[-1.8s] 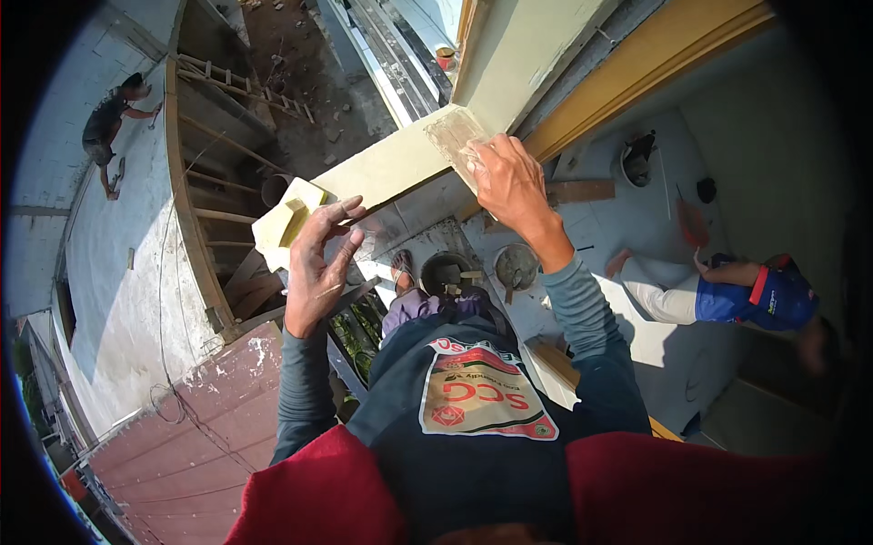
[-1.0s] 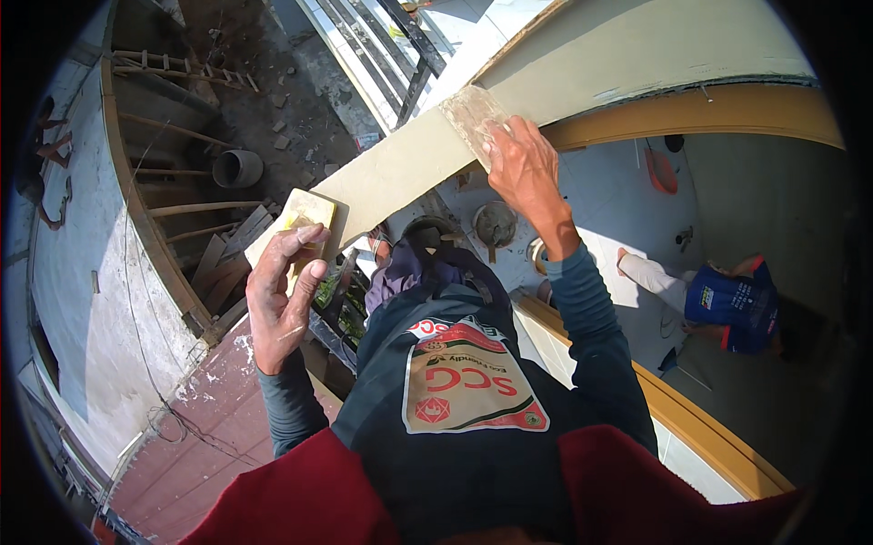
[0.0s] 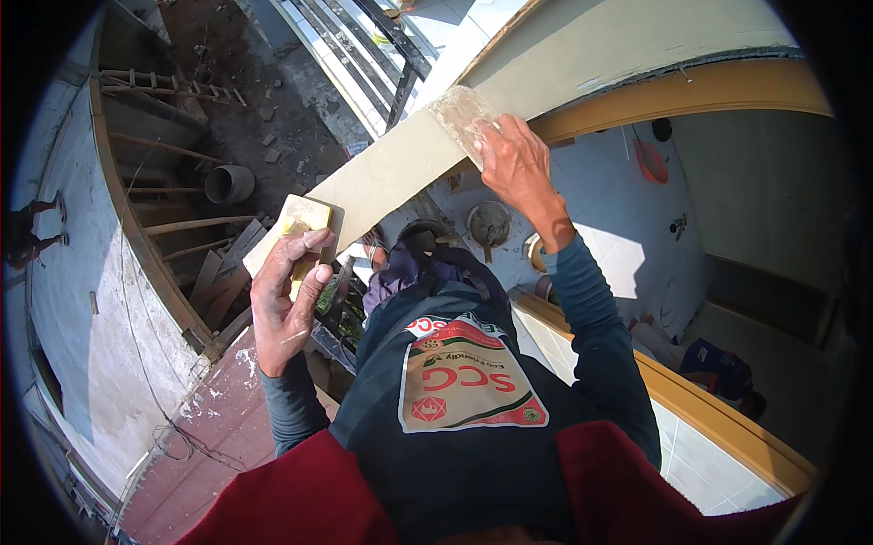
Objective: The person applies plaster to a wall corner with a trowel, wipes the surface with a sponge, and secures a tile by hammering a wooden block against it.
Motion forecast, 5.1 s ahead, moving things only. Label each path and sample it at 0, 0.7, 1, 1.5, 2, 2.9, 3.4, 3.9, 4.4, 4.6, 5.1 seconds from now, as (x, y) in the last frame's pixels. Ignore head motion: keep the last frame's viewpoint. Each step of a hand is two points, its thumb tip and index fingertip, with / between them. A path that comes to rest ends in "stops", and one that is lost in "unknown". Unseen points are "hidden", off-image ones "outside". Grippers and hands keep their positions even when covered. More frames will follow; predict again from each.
plaster-stained hand trowel: (469, 128) (474, 131) (461, 144) (463, 134) (482, 156) (498, 120) (538, 99) (575, 108) (533, 105) (530, 105) (543, 99)
left hand: (329, 269)/(321, 237) (315, 279)/(307, 245) (322, 281)/(314, 248) (321, 278)/(312, 247) (345, 164)/(358, 117) (427, 91)/(472, 76) (434, 97)/(477, 83) (437, 100)/(479, 82) (442, 100)/(480, 83) (455, 108)/(480, 84) (455, 111)/(478, 84)
right hand: (486, 143)/(482, 124) (490, 151)/(488, 132) (479, 155)/(473, 135) (478, 144)/(473, 126) (503, 166)/(478, 142) (501, 124)/(484, 98) (525, 114)/(500, 88) (558, 133)/(530, 81) (519, 120)/(496, 94) (518, 119)/(494, 93) (528, 110)/(506, 86)

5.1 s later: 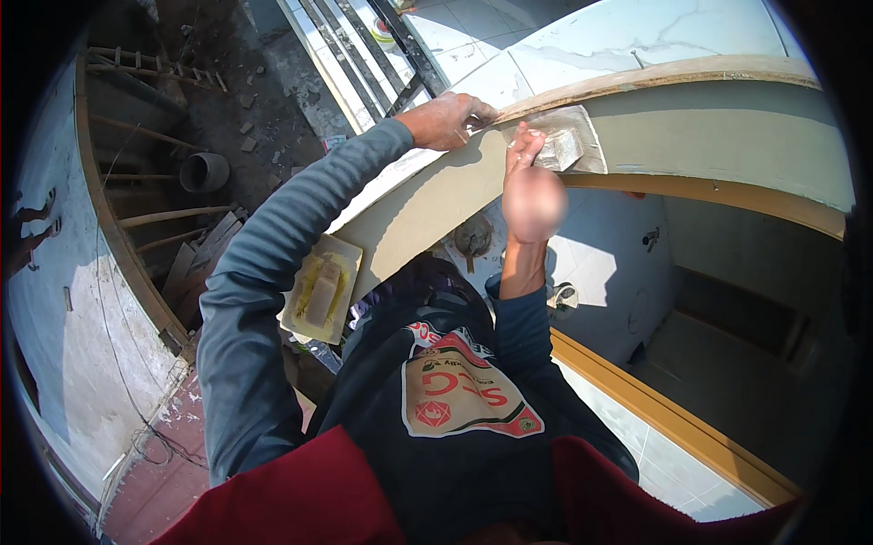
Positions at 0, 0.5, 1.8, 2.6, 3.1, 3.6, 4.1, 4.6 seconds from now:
plaster-stained hand trowel: (563, 144) (622, 167) (624, 239) (493, 169) (491, 162) (484, 164) (477, 153) (492, 229)
left hand: (471, 139)/(495, 113) (455, 127)/(495, 112) (441, 120)/(486, 113) (434, 118)/(481, 113) (434, 118)/(479, 113) (433, 119)/(474, 111) (439, 118)/(458, 103) (455, 132)/(468, 119)
right hand: (547, 152)/(530, 126) (607, 182)/(582, 123) (625, 255)/(610, 177) (510, 194)/(508, 170) (510, 186)/(503, 163) (504, 193)/(497, 168) (493, 181)/(489, 153) (518, 234)/(499, 195)

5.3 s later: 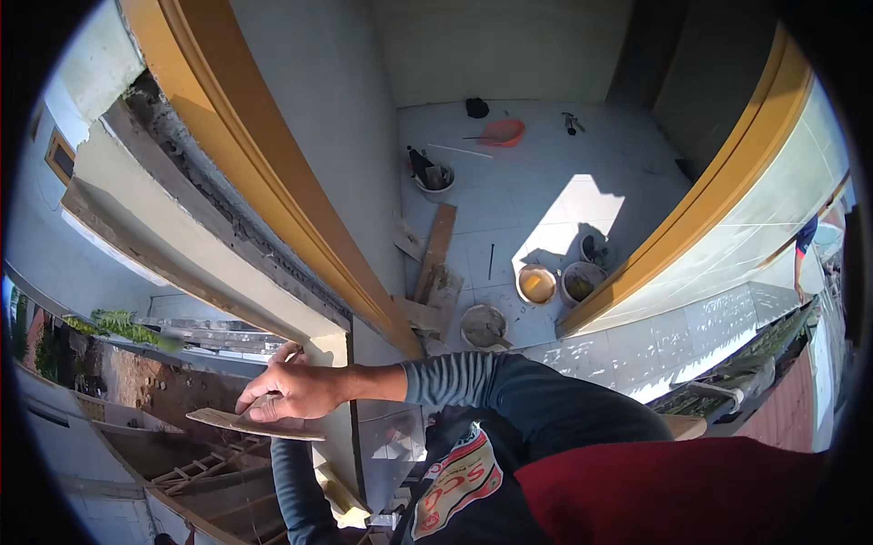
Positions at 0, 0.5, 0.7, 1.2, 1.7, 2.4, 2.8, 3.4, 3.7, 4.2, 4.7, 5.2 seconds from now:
plaster-stained hand trowel: (255, 422) (255, 469) (297, 417) (363, 373) (365, 354) (356, 352) (336, 358) (328, 349) stops
left hand: (282, 351)/(300, 340) (290, 359)/(289, 348) (303, 357)/(300, 347) (296, 363)/(295, 350) (295, 365)/(292, 346) (309, 354)/(307, 332) (312, 359)/(310, 332) (309, 360)/(312, 331) stops
right hand: (250, 422)/(241, 416) (227, 479)/(218, 471) (290, 398)/(292, 403) (443, 386)/(347, 355) (382, 375)/(360, 338) (362, 358)/(356, 324) (347, 357)/(331, 336) (336, 351)/(320, 335) (336, 352)/(321, 338) (338, 352)/(322, 339) (348, 348)/(331, 336) (342, 352)/(325, 341)

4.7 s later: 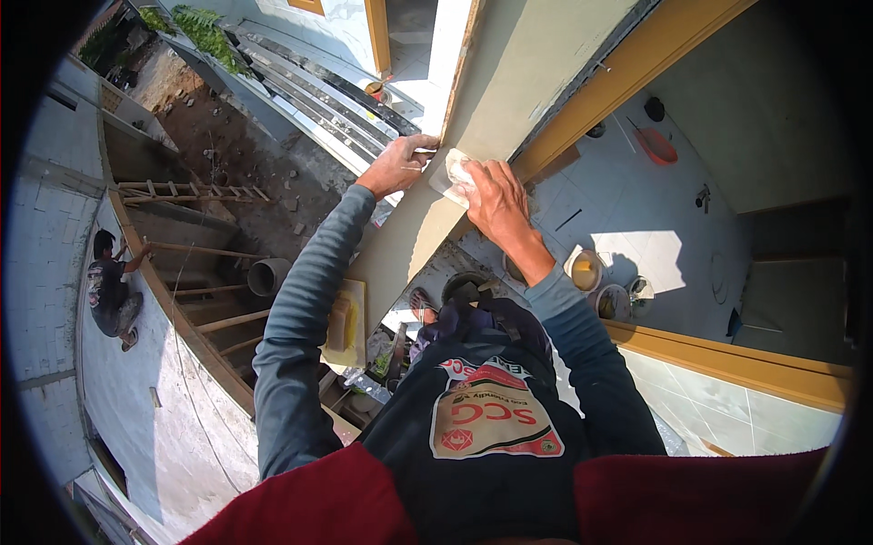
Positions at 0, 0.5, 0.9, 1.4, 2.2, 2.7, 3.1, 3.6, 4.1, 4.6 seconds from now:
left hand: (423, 161)/(442, 143) (416, 158)/(438, 140) (420, 162)/(440, 143) (423, 154)/(436, 140) (436, 148)/(431, 146) (435, 148)/(429, 146) (438, 149)/(430, 147) (442, 154)/(431, 148) (413, 158)/(434, 145) (410, 161)/(434, 147)
right hand: (470, 187)/(468, 164) (462, 186)/(460, 164) (458, 181)/(457, 157) (456, 179)/(454, 156) (457, 181)/(450, 158) (455, 181)/(450, 158) (457, 182)/(452, 159) (472, 188)/(465, 168) (488, 200)/(480, 175) (463, 185)/(456, 161)

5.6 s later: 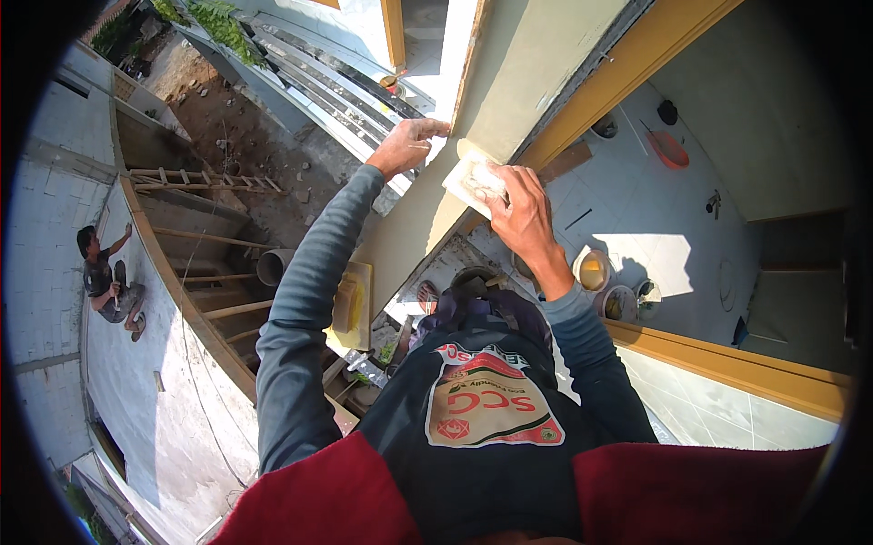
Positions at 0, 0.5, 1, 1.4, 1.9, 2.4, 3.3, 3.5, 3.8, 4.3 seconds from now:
plaster-stained hand trowel: (477, 183) (481, 172) (528, 193) (508, 168) (513, 127) (509, 123) (511, 123) (508, 121) (524, 101) (557, 132)
left hand: (417, 148)/(444, 126) (428, 141)/(452, 128) (427, 145)/(459, 124) (429, 147)/(461, 123) (434, 147)/(465, 122) (441, 151)/(467, 123) (450, 163)/(465, 126) (449, 164)/(463, 126) (455, 166)/(464, 128) (432, 150)/(463, 127)
right hand: (493, 194)/(492, 166) (492, 180)/(497, 149) (544, 167)/(526, 150) (524, 175)/(496, 155) (506, 144)/(479, 133) (507, 139)/(478, 128) (505, 145)/(487, 129) (502, 144)/(486, 129) (518, 127)/(494, 107) (548, 164)/(514, 122)

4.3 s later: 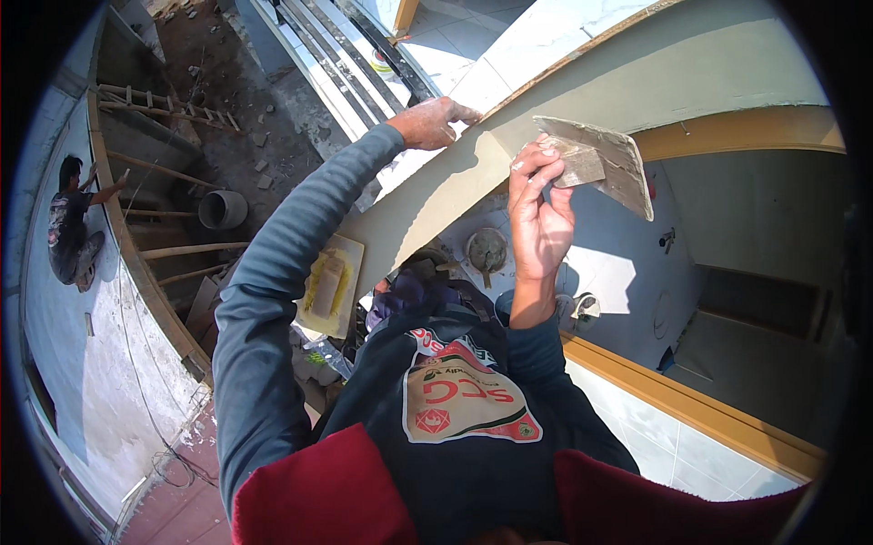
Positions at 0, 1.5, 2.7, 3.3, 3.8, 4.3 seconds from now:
plaster-stained hand trowel: (595, 162) (572, 256) (569, 274) (554, 258) (555, 265) (563, 265)
yellow sponge float: (329, 285) (329, 285) (309, 258) (411, 201) (295, 294) (463, 165)
left hand: (440, 130)/(477, 115) (407, 213)/(406, 165) (282, 262)/(268, 240) (390, 208)/(383, 192) (277, 274)/(257, 275) (442, 170)/(428, 164)
right hand: (578, 190)/(553, 137) (584, 266)/(574, 244) (588, 270)/(573, 255) (576, 252)/(559, 240) (575, 258)/(560, 247) (582, 258)/(565, 245)

